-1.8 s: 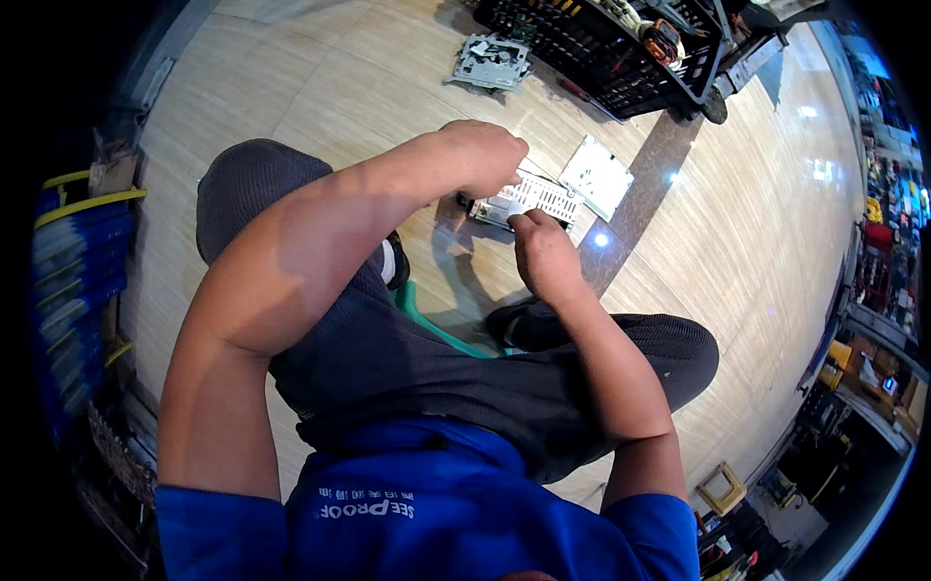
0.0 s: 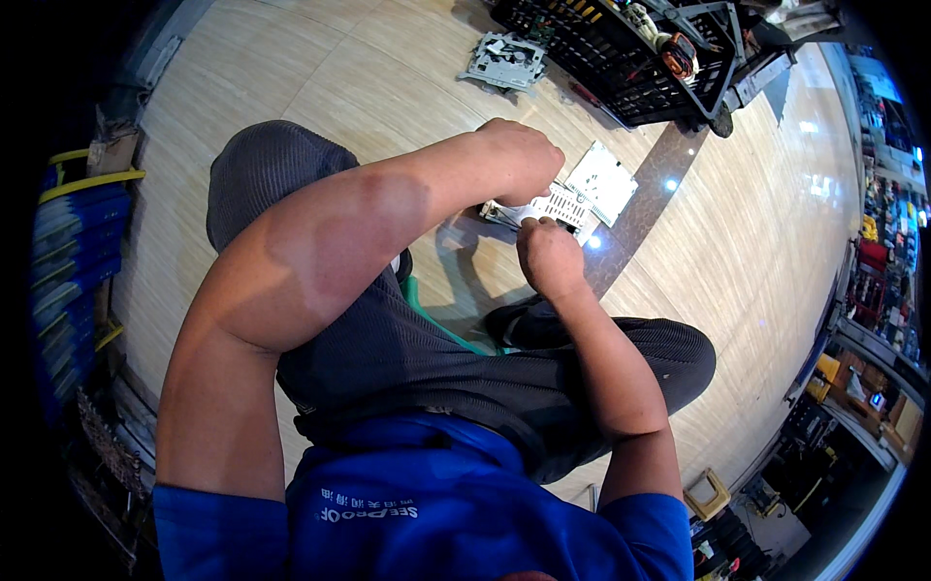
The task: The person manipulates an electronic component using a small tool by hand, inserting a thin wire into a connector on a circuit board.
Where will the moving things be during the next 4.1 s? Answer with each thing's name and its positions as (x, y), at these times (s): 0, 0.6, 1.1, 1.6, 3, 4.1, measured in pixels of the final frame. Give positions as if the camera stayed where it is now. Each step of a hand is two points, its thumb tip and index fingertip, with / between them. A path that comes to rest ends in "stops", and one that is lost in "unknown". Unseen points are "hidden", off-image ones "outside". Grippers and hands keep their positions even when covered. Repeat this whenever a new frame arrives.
right hand: (525, 234)/(531, 236) (529, 230)/(523, 219) (529, 230)/(526, 221) stops

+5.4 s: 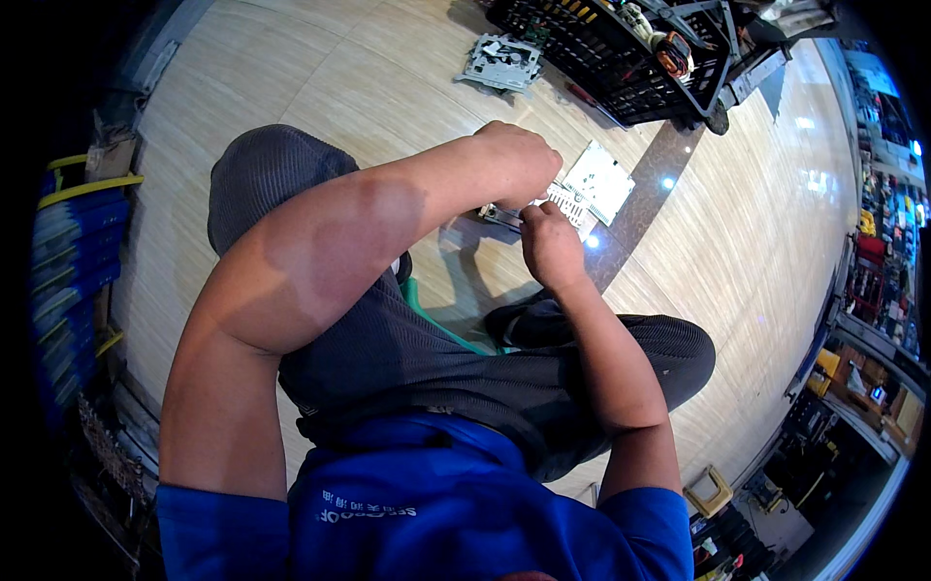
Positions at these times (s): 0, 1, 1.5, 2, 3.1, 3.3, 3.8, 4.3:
white ribbon cable: (535, 202) (519, 204) (512, 202) (517, 201) (530, 207) stops
right hand: (525, 225)/(528, 220) (509, 228)/(510, 227) (509, 225)/(508, 225) (513, 225)/(515, 225) (524, 226)/(526, 224) (526, 228)/(527, 222) stops

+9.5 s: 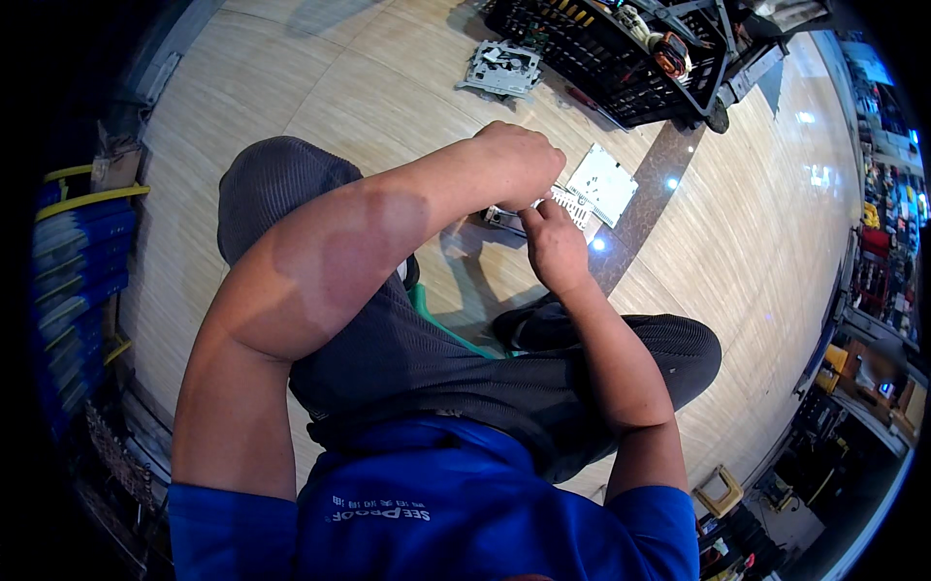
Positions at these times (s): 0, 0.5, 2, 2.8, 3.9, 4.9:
right hand: (529, 225)/(525, 210) (527, 226)/(536, 224) (527, 227)/(534, 222) (533, 228)/(531, 220) (531, 229)/(534, 232) (535, 224)/(529, 216)

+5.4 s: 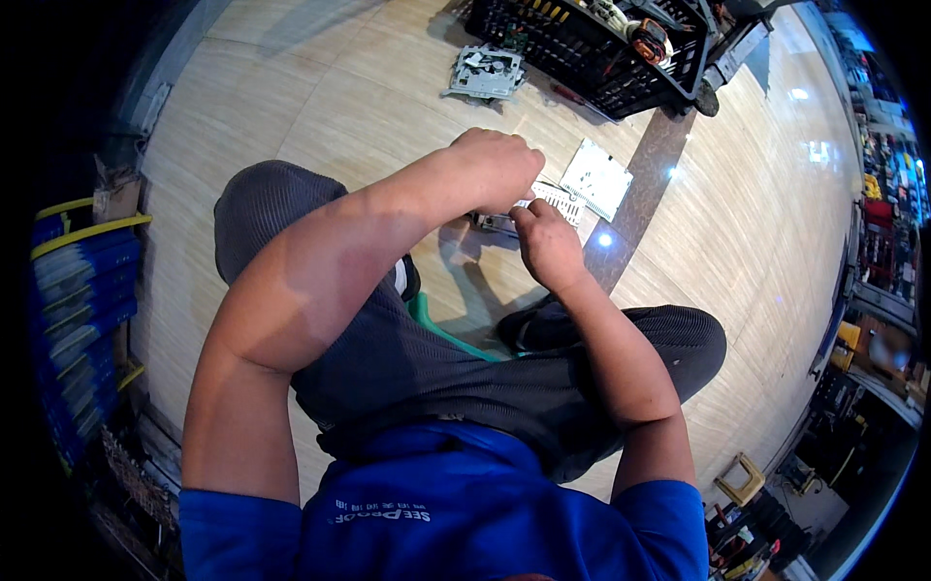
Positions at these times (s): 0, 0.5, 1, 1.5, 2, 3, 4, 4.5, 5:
right hand: (525, 229)/(518, 219) (526, 234)/(514, 221) (527, 232)/(521, 224) (525, 235)/(530, 238) (532, 228)/(529, 224) (528, 231)/(527, 225) (524, 230)/(528, 232) stops

